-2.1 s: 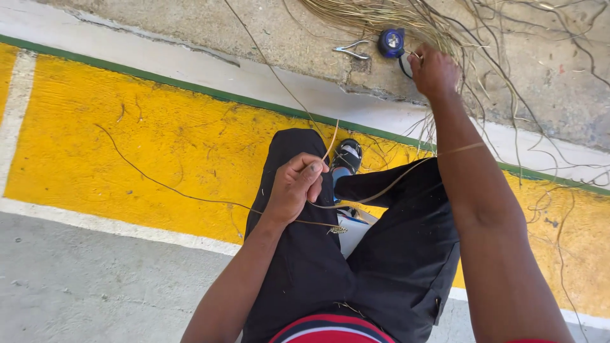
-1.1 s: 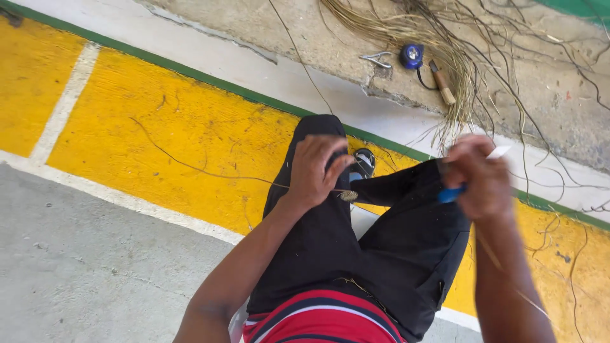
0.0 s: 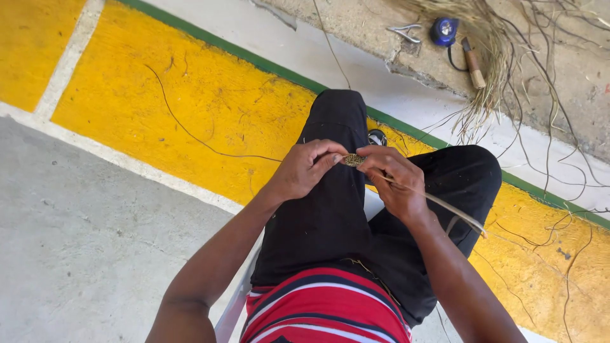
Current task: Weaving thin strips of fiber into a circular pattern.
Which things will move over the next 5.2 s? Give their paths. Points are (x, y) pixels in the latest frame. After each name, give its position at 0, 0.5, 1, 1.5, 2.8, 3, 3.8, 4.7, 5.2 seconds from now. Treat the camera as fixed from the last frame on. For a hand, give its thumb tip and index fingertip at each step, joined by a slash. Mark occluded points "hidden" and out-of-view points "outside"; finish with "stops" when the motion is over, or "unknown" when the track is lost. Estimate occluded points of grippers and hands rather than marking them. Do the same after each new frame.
small round woven fiber disc with trailing strand: (352, 160) (344, 162) (337, 163) (335, 164) (325, 164) (327, 164) (328, 157) (329, 162) (327, 163)
blue-handled awl: hidden (376, 180) (369, 175) (366, 170) (339, 154) hidden hidden (388, 28) hidden
long thin fiber strip: (440, 202) (432, 229) (435, 229) (437, 216) (408, 225) (392, 214) (402, 234) (366, 163) (353, 135)
left hand: (338, 159)/(344, 154) (336, 159)/(344, 154) (339, 161)/(341, 154) (333, 160)/(337, 152) (315, 169)/(316, 164) (317, 168)/(320, 162) (316, 162)/(317, 159) (313, 166)/(318, 163) (311, 167)/(317, 164)
right hand: (362, 169)/(364, 165) (356, 169)/(358, 162) (345, 167)/(349, 160) (340, 164)/(343, 158) (324, 164)/(324, 161) (329, 118)/(329, 119) (328, 170)/(327, 165) (378, 11)/(371, 22) unknown

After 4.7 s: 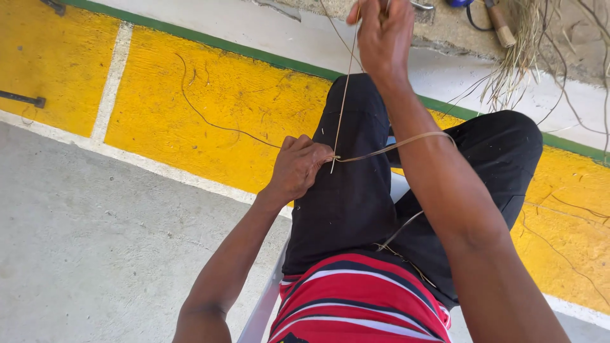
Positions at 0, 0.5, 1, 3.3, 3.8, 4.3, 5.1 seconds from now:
blue-handled awl: (384, 8) hidden hidden (417, 34) (418, 215) (352, 191) (351, 185)
long thin fiber strip: (381, 152) (368, 124) (357, 102) (344, 115) (354, 118) (377, 136) (365, 165)

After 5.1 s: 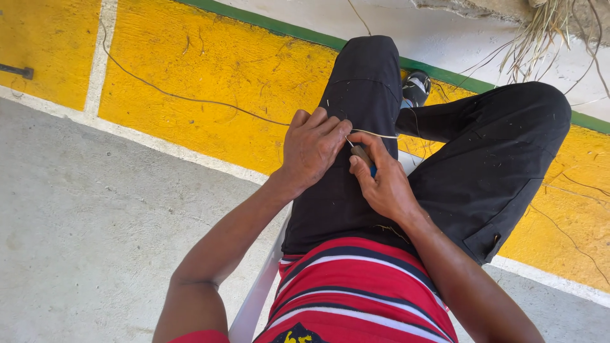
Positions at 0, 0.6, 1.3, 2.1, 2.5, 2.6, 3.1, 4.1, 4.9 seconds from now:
small round woven fiber disc with trailing strand: (349, 125) (356, 120) (363, 128) (363, 130) (359, 127) (361, 127) (359, 126) (360, 126) (370, 124)
blue-handled awl: (363, 157) (374, 144) (392, 157) (391, 158) (385, 155) (385, 157) (385, 152) (402, 186) (399, 264)
long thin fiber strip: (379, 135) (405, 101) (421, 105) (414, 108) (403, 104) (407, 104) (396, 102) stops
left hand: (347, 135)/(347, 125) (361, 128)/(357, 109) (366, 133)/(368, 120) (366, 136)/(368, 123) (367, 136)/(366, 125) (366, 137)/(366, 124) (367, 137)/(366, 126) (370, 135)/(366, 125) (371, 132)/(375, 129)
right hand: (353, 159)/(354, 136) (376, 146)/(371, 129) (375, 160)/(374, 134) (376, 161)/(374, 132) (376, 158)/(373, 131) (375, 160)/(372, 131) (376, 158)/(371, 131) (398, 194)/(394, 167) (434, 90)/(420, 85)

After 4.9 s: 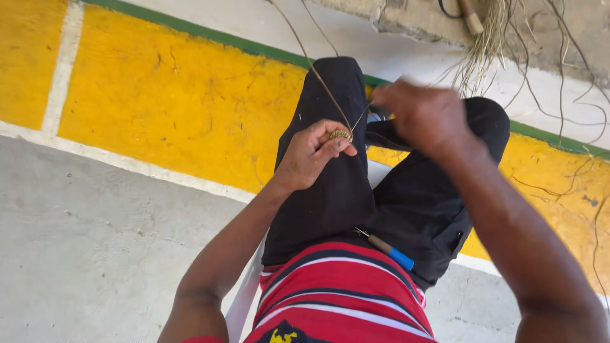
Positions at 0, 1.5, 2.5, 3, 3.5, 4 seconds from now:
small round woven fiber disc with trailing strand: (340, 135) (340, 138) (352, 156) (350, 161) (352, 171) (347, 164)
long thin fiber strip: (362, 114) (381, 94) (430, 133) (431, 136) (436, 132) (448, 151)
left hand: (342, 142)/(345, 140) (345, 142)/(348, 137) (356, 163)/(362, 144) (356, 170)/(360, 148) (352, 178)/(354, 168) (349, 176)/(353, 172)
right hand: (394, 104)/(382, 99) (553, 176)/(531, 154) (359, 164)/(368, 162) (358, 166)/(369, 162) (376, 167)/(373, 161) (363, 148)/(363, 150)

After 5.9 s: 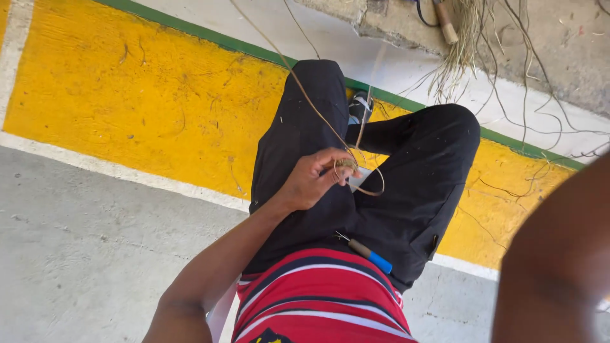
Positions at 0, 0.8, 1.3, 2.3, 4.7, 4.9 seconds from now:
small round woven fiber disc with trailing strand: (345, 164) (343, 155) (358, 171) (327, 136) (334, 143) (327, 138)
long thin fiber strip: (378, 191) (413, 151) (394, 224) (356, 131) (367, 59) (378, 74)
left hand: (350, 175)/(357, 166) (346, 162)/(353, 153) (356, 172)/(362, 167) (322, 138)/(328, 129) (324, 139)/(326, 124) (320, 132)/(323, 128)

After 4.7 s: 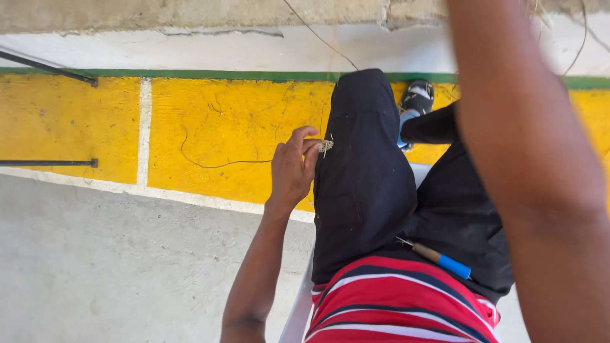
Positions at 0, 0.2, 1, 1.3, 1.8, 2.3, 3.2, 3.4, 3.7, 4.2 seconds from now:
small round woven fiber disc with trailing strand: (326, 146) (319, 143) (315, 152) (314, 151) (318, 167) (312, 161) (314, 150) (316, 148) (314, 147) (331, 153)
long thin fiber strip: (330, 62) (342, 71) (402, 117) (394, 114) (312, 104) (406, 173) (422, 163) (446, 195) (441, 174) (380, 183)
left hand: (316, 144)/(313, 131) (310, 139)/(312, 135) (304, 130)/(309, 142) (305, 134)/(309, 140) (322, 172)/(311, 161) (319, 168)/(311, 153) (321, 158)/(312, 142) (321, 156)/(313, 139) (323, 154)/(315, 137) (328, 161)/(315, 128)

